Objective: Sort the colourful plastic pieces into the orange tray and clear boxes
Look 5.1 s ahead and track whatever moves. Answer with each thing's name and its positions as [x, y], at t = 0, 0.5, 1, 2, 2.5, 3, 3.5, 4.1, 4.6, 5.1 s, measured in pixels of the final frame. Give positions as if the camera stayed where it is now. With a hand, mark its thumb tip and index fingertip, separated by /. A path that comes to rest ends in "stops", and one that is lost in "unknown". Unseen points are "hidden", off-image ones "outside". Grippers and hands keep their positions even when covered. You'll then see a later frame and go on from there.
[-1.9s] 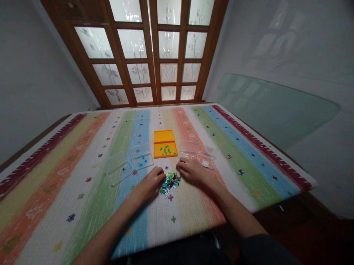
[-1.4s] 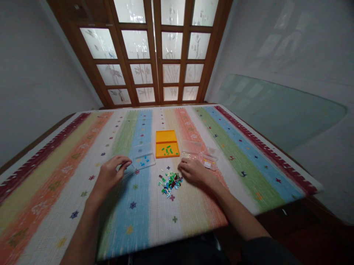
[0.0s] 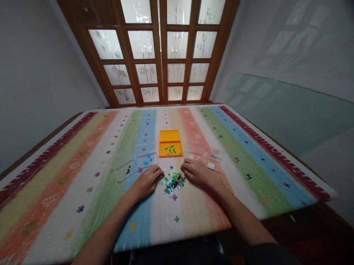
dark brown plastic piece: [164, 176] [130, 161] [127, 167] hidden hidden hidden hidden hidden hidden hidden
dark brown plastic piece: hidden hidden hidden [168, 185] [139, 163] [142, 170] [142, 173] [132, 165] [128, 167] hidden
left hand: [161, 176]/[165, 177] [128, 164]/[129, 162] [125, 166]/[128, 167] [167, 186]/[168, 190] [138, 165]/[138, 165] [140, 172]/[142, 171] [142, 174]/[143, 175] [132, 167]/[133, 168] [125, 168]/[128, 168] [152, 175]/[155, 174]

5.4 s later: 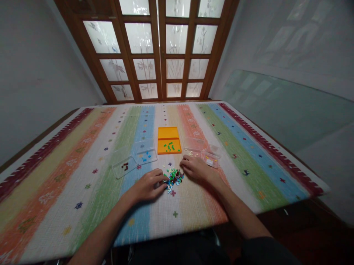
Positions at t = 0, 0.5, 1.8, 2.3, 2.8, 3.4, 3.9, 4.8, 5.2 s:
left hand: [166, 184]/[170, 183] [169, 184]/[168, 183] [163, 176]/[165, 176] [164, 178]/[166, 179] [161, 175]/[162, 176] [159, 186]/[159, 186] [159, 188]/[161, 186] [158, 187]/[163, 186] [151, 179]/[161, 181]

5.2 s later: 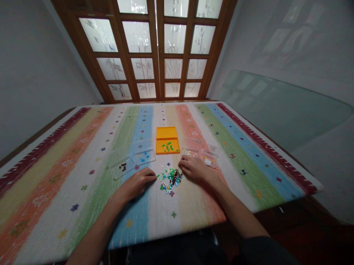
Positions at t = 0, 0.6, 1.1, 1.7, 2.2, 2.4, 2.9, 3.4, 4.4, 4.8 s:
blue plastic pieces: [155, 179] [154, 179] [155, 177] [151, 170] [143, 155] stops
blue plastic piece: hidden hidden hidden [151, 173] [151, 173] [151, 173] [152, 171] [144, 156] hidden hidden
left hand: [149, 179]/[159, 181] [150, 179]/[154, 183] [148, 179]/[157, 181] [146, 170]/[153, 171] [141, 157]/[145, 156] [140, 157]/[145, 154] [150, 169]/[153, 167] [143, 160]/[146, 159] [148, 165]/[144, 174] [154, 170]/[148, 178]

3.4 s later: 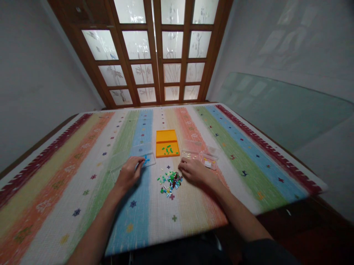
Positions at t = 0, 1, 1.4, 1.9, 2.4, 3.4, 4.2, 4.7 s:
left hand: [144, 163]/[146, 163] [149, 168]/[144, 178] [154, 174]/[149, 182] [161, 179]/[168, 176] [155, 178]/[162, 178] [158, 184]/[165, 181] [160, 184]/[166, 180] [162, 184]/[165, 180]

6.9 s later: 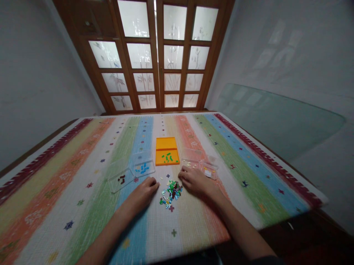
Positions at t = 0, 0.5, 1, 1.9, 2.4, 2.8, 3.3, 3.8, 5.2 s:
green plastic pieces: [158, 185] [157, 186] [157, 186] [156, 186] [158, 182] [152, 173] [164, 156] stops
left hand: [154, 189]/[160, 191] [151, 190]/[158, 193] [153, 186]/[157, 191] [152, 186]/[157, 192] [153, 186]/[159, 187] [149, 177]/[152, 173] [163, 159]/[165, 158] [164, 157]/[165, 155] [165, 151]/[168, 150]

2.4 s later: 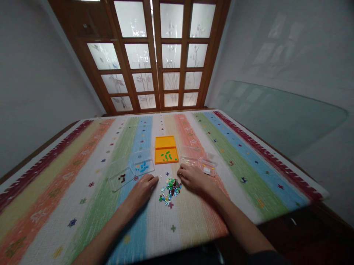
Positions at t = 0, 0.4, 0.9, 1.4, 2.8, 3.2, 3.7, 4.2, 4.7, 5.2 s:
green plastic pieces: [157, 180] [151, 171] [163, 154] stops
left hand: [152, 184]/[158, 185] [149, 175]/[152, 172] [162, 157]/[164, 156] [163, 155]/[164, 153] [163, 149]/[166, 149] [162, 170]/[157, 178] [169, 182]/[170, 177] [168, 182]/[171, 177] [167, 180]/[170, 170] [165, 182]/[167, 176]

